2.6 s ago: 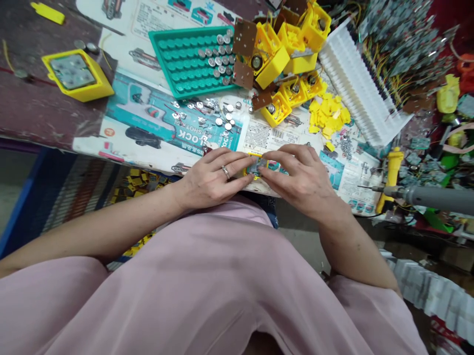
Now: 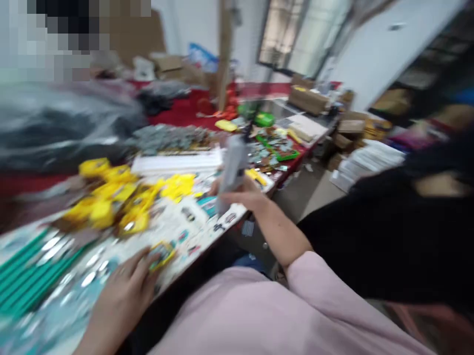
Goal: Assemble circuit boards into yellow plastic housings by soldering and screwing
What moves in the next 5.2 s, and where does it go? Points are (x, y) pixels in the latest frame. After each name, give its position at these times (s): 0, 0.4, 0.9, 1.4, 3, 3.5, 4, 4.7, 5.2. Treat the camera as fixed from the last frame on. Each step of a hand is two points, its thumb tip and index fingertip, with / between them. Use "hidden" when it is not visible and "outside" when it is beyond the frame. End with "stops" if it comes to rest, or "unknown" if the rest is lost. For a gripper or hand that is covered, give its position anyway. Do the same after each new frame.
yellow plastic housing with circuit board: (159, 257) (162, 254) (161, 253) (172, 245) (173, 242) (178, 240) stops
gray electric screwdriver: (233, 173) (186, 172) (163, 183) (189, 161) (94, 238) (109, 226) (128, 212) (108, 223) (134, 211)
right hand: (219, 202)/(215, 184) (231, 159)/(208, 160) (228, 158)/(192, 158) (203, 165)/(189, 155) (167, 199)/(152, 186) (142, 198)/(142, 189) (147, 197)/(137, 187) (162, 186)/(162, 174) (169, 188)/(171, 173)

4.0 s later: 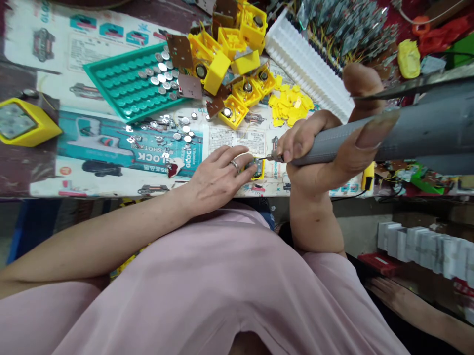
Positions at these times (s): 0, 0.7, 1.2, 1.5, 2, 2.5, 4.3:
gray electric screwdriver: (385, 133) (401, 146) (419, 155) (420, 154) (403, 150) (397, 148) (417, 164)
left hand: (245, 173)/(255, 169) (250, 169)/(252, 164) (252, 175)/(255, 170) (250, 176)/(260, 169) (244, 175)/(258, 171) (240, 177)/(256, 170) (243, 177)/(261, 161)
right hand: (370, 111)/(309, 65) (413, 113)/(420, 79) (437, 137)/(397, 89) (423, 140)/(405, 95) (392, 134)/(385, 86) (386, 127)/(357, 68) (408, 132)/(382, 88)

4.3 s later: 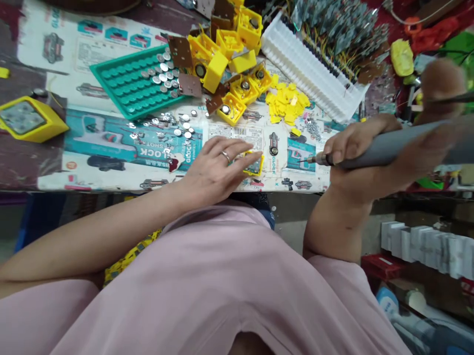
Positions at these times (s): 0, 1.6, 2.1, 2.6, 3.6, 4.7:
yellow plastic housing with circuit board: (253, 164) (241, 171) (242, 156) (242, 166) hidden (242, 162)
gray electric screwdriver: (404, 145) (444, 168) (384, 147) (389, 146) hidden hidden
left hand: (242, 171)/(259, 155) (253, 170)/(250, 161) (243, 155)/(241, 139) (196, 134)/(201, 142) (256, 180)/(252, 176) (242, 179)/(240, 149)
right hand: (391, 111)/(369, 76) (378, 176)/(381, 153) (376, 150)/(355, 147) (359, 144)/(373, 99) (360, 160)/(396, 67) (346, 127)/(293, 166)

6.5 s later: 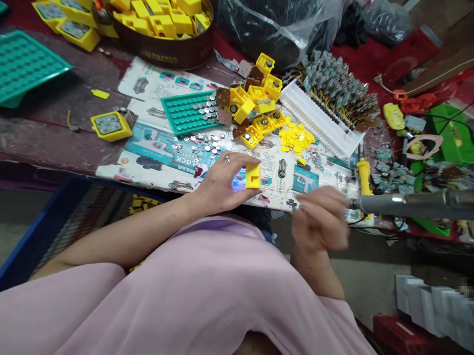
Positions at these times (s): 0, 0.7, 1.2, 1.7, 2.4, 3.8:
yellow plastic housing with circuit board: (252, 177) (247, 180) (241, 179) (240, 179) (252, 183) (234, 175)
left hand: (258, 188)/(258, 165) (251, 186)/(256, 164) (242, 185)/(249, 145) (245, 189)/(250, 160) (166, 141)/(157, 114) (235, 192)/(245, 157)
right hand: (269, 202)/(275, 193) (257, 189)/(255, 185) (249, 188)/(250, 186) (244, 191)/(253, 182) (251, 191)/(256, 173) (255, 153)/(231, 187)

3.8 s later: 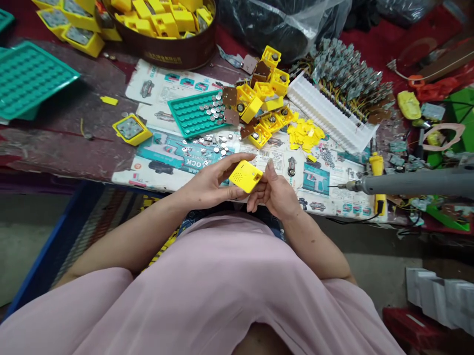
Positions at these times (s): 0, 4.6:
gray electric screwdriver: (422, 184) (319, 158)
yellow plastic housing with small speaker: (132, 130) (263, 185)
small gray-green circuit board: (129, 128) (263, 184)
left hand: (249, 194)/(256, 158) (260, 189)/(265, 177)
right hand: (268, 155)/(243, 189) (328, 168)/(297, 130)

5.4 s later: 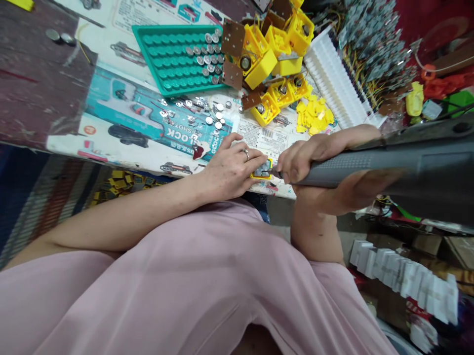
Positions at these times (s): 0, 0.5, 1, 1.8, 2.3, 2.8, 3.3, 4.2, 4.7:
gray electric screwdriver: (385, 168) (413, 172) (428, 174) (434, 191) stops
yellow plastic housing with small speaker: (261, 169) (263, 166) (263, 169) (265, 164) (269, 169) (265, 170) (261, 177) (261, 174) (268, 177)
small gray-green circuit board: (262, 170) (269, 169) (263, 169) (257, 158) hidden hidden hidden hidden hidden
left hand: (262, 176)/(266, 163) (265, 183)/(275, 156) (257, 151)/(261, 148) (271, 154)/(264, 151) (268, 177)/(255, 170) (255, 168)/(263, 160) (260, 168)/(253, 168) (259, 158)/(256, 160) (260, 162)/(255, 164)

